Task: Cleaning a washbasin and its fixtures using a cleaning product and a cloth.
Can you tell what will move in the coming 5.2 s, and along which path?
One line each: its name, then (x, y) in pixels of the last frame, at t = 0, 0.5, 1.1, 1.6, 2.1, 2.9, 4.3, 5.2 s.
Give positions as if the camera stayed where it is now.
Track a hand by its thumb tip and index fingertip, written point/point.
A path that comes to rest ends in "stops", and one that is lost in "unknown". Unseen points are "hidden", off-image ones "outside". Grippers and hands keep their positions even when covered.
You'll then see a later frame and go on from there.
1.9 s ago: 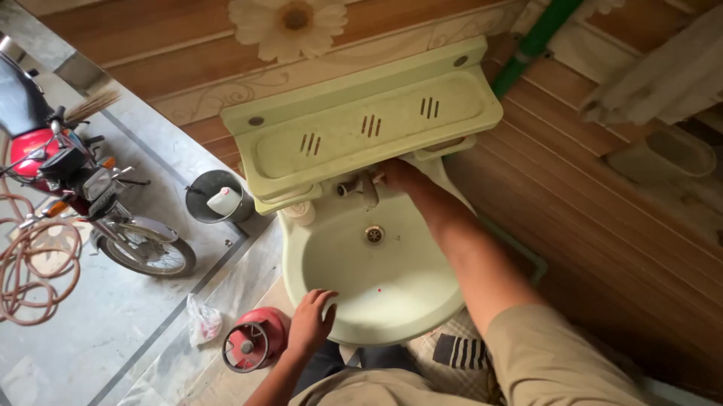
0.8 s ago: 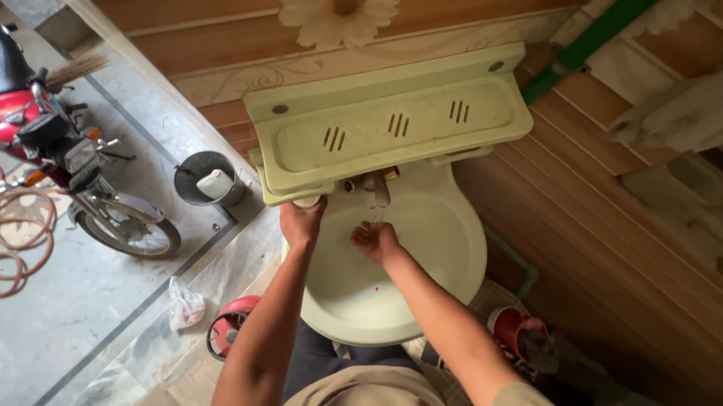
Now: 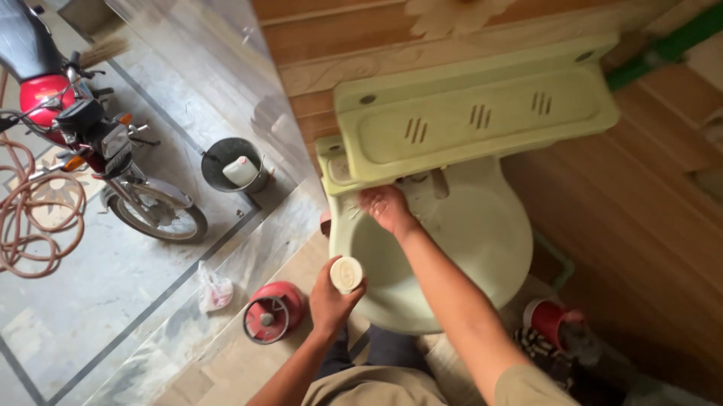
white plastic bottle: (346, 277) (324, 271) (324, 282) (339, 275) (374, 285) (385, 268) (403, 273) (400, 276)
round white bottle cap: (346, 273) (318, 277) (320, 281) (328, 281) (363, 290) (384, 266) (393, 283) (392, 285)
left hand: (364, 283)/(338, 261) (337, 288)/(313, 258) (338, 294)/(317, 264) (349, 292)/(328, 259) (386, 301)/(367, 267) (402, 279)/(385, 247) (419, 287)/(389, 259) (418, 289)/(385, 264)
right hand: (383, 189)/(381, 193) (338, 222)/(353, 203) (342, 270)/(357, 244) (431, 278)/(452, 267) (425, 213)/(425, 214) (418, 324)/(425, 312) (422, 191)/(430, 178) (467, 178)/(466, 169)

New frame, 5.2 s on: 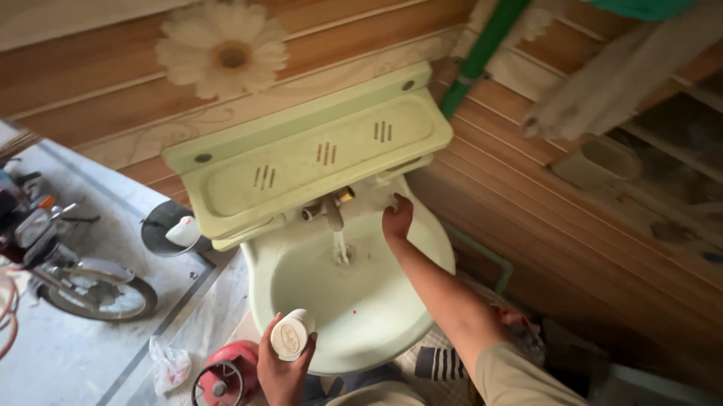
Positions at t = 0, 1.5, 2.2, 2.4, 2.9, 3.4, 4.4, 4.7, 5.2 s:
white plastic bottle: (297, 326) (272, 327) (220, 346) (210, 353) (210, 349) (212, 337) (296, 322) (306, 342) (308, 333)
round white bottle cap: (288, 338) (267, 338) (212, 355) (202, 360) (205, 354) (208, 338) (295, 318) (300, 341) (300, 336)
left hand: (313, 338)/(278, 318) (289, 341)/(256, 317) (233, 364)/(209, 330) (222, 373)/(198, 337) (222, 365)/(202, 330) (230, 346)/(203, 316) (314, 337)/(291, 300) (323, 354)/(298, 321) (322, 345)/(294, 315)
right hand: (388, 204)/(387, 195) (327, 247)/(325, 243) (369, 233)/(359, 226) (372, 197)/(367, 194) (332, 241)/(326, 241) (268, 307)/(269, 293) (358, 240)/(351, 221) (351, 180)/(348, 170) (357, 195)/(349, 184)

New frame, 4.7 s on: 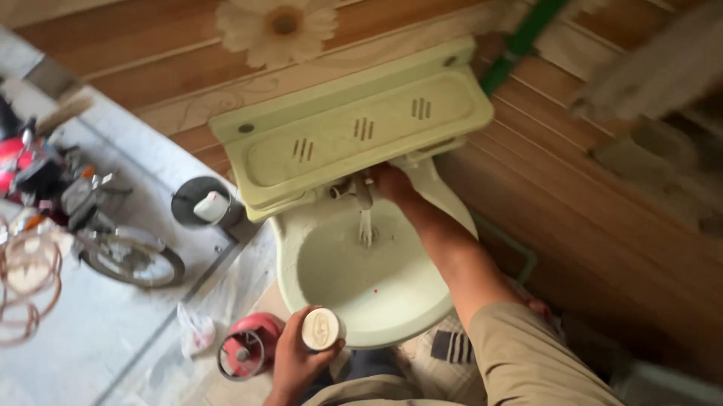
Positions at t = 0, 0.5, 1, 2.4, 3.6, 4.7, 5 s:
white plastic bottle: (325, 330) (328, 321) (323, 327) (283, 381) (381, 366) (360, 348) (367, 343)
round white bottle cap: (320, 329) (321, 324) (314, 329) (270, 366) (315, 336) (309, 342) (315, 336)
left hand: (342, 342)/(318, 309) (341, 334)/(315, 304) (335, 342)/(309, 308) (283, 403)/(300, 345) (316, 334)/(324, 301) (341, 343)/(316, 326) (347, 332)/(318, 317)
right hand: (370, 174)/(367, 164) (376, 189)/(369, 178) (366, 181)/(373, 166) (267, 385)/(299, 333) (350, 376)/(391, 339) (406, 318)/(386, 306) (396, 303)/(387, 296)

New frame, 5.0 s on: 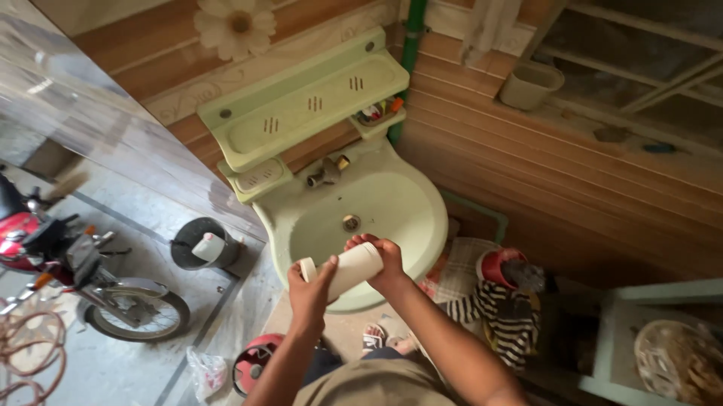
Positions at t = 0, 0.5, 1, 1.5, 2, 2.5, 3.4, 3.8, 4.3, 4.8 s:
white plastic bottle: (351, 268) (341, 263) (350, 261) (353, 252) (345, 261) (312, 280) (320, 249) (343, 221) (343, 214) (333, 235)
round white bottle cap: (307, 270) (298, 268) (310, 259) (310, 254) (305, 269) (295, 263) (279, 252) (311, 209) (309, 208) (294, 236)
left hand: (330, 255)/(309, 260) (315, 256)/(317, 260) (335, 247)/(306, 246) (341, 252)/(310, 248) (316, 257)/(317, 259) (278, 283)/(304, 277) (288, 244)/(293, 237) (337, 214)/(308, 194) (337, 218)/(304, 193) (308, 229)/(307, 226)
right hand: (373, 239)/(364, 235) (372, 231)/(360, 222) (371, 236)/(359, 234) (372, 236)/(361, 235) (370, 233)/(357, 224) (379, 195)/(376, 190) (372, 193)/(368, 188) (369, 209)/(359, 206) (370, 208)/(362, 205) (375, 209)/(366, 202)

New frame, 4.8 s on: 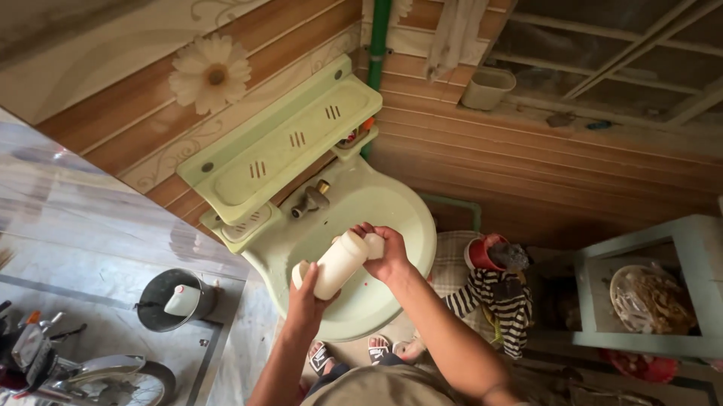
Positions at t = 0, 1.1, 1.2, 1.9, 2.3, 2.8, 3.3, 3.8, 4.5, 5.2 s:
white plastic bottle: (339, 265) (300, 308) (298, 309) (304, 318) (296, 326) (288, 359) (277, 381) (238, 383) (214, 380) (225, 372)
round white bottle cap: (299, 275) (270, 319) (268, 322) (278, 325) (273, 334) hidden hidden hidden (184, 392) (197, 379)
small white cloth wad: (374, 245) (367, 166) (362, 163) (429, 213) (424, 252) (382, 287) (334, 307) (301, 288) (282, 236) (301, 258)
left hand: (314, 266)/(309, 261) (268, 318)/(280, 301) (266, 321)/(278, 303) (273, 326)/(294, 307) (267, 338)/(290, 319) (259, 380)/(281, 351) (248, 405)/(270, 375) outside/(229, 379) (176, 396)/(204, 368) (189, 385)/(223, 366)
right hand: (375, 231)/(366, 225) (365, 164)/(359, 158) (361, 156)/(357, 153) (425, 209)/(421, 204) (422, 249)/(414, 242) (379, 289)/(371, 284) (332, 309)/(323, 305) (298, 287)/(291, 282) (279, 234)/(275, 227) (298, 257)/(295, 250)

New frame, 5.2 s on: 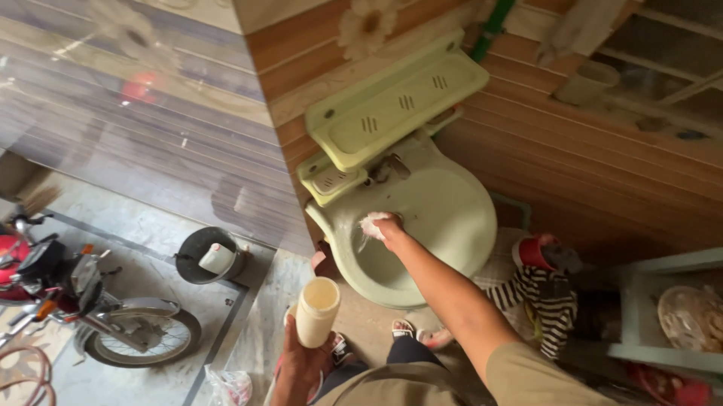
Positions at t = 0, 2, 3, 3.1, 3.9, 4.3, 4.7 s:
white plastic bottle: (316, 312) (371, 326) (391, 301) (392, 302) (368, 327) (364, 323) (360, 329)
round white bottle cap: (290, 315) hidden (368, 306) (369, 307) (347, 338) (341, 333) (337, 338)
small white cloth wad: (372, 226) (370, 189) (484, 196) (470, 191) (400, 239) (404, 220) (408, 202)
left hand: (286, 317)/(312, 307) (378, 373)/(383, 349) (369, 310)/(378, 295) (369, 309)/(379, 295) (347, 340)/(359, 322) (341, 335)/(354, 317) (337, 341)/(352, 320)
right hand: (370, 224)/(365, 218) (368, 189)/(361, 184) (483, 197)/(477, 188) (468, 197)/(465, 184) (401, 238)/(392, 228) (460, 237)/(456, 237) (408, 200)/(405, 191)

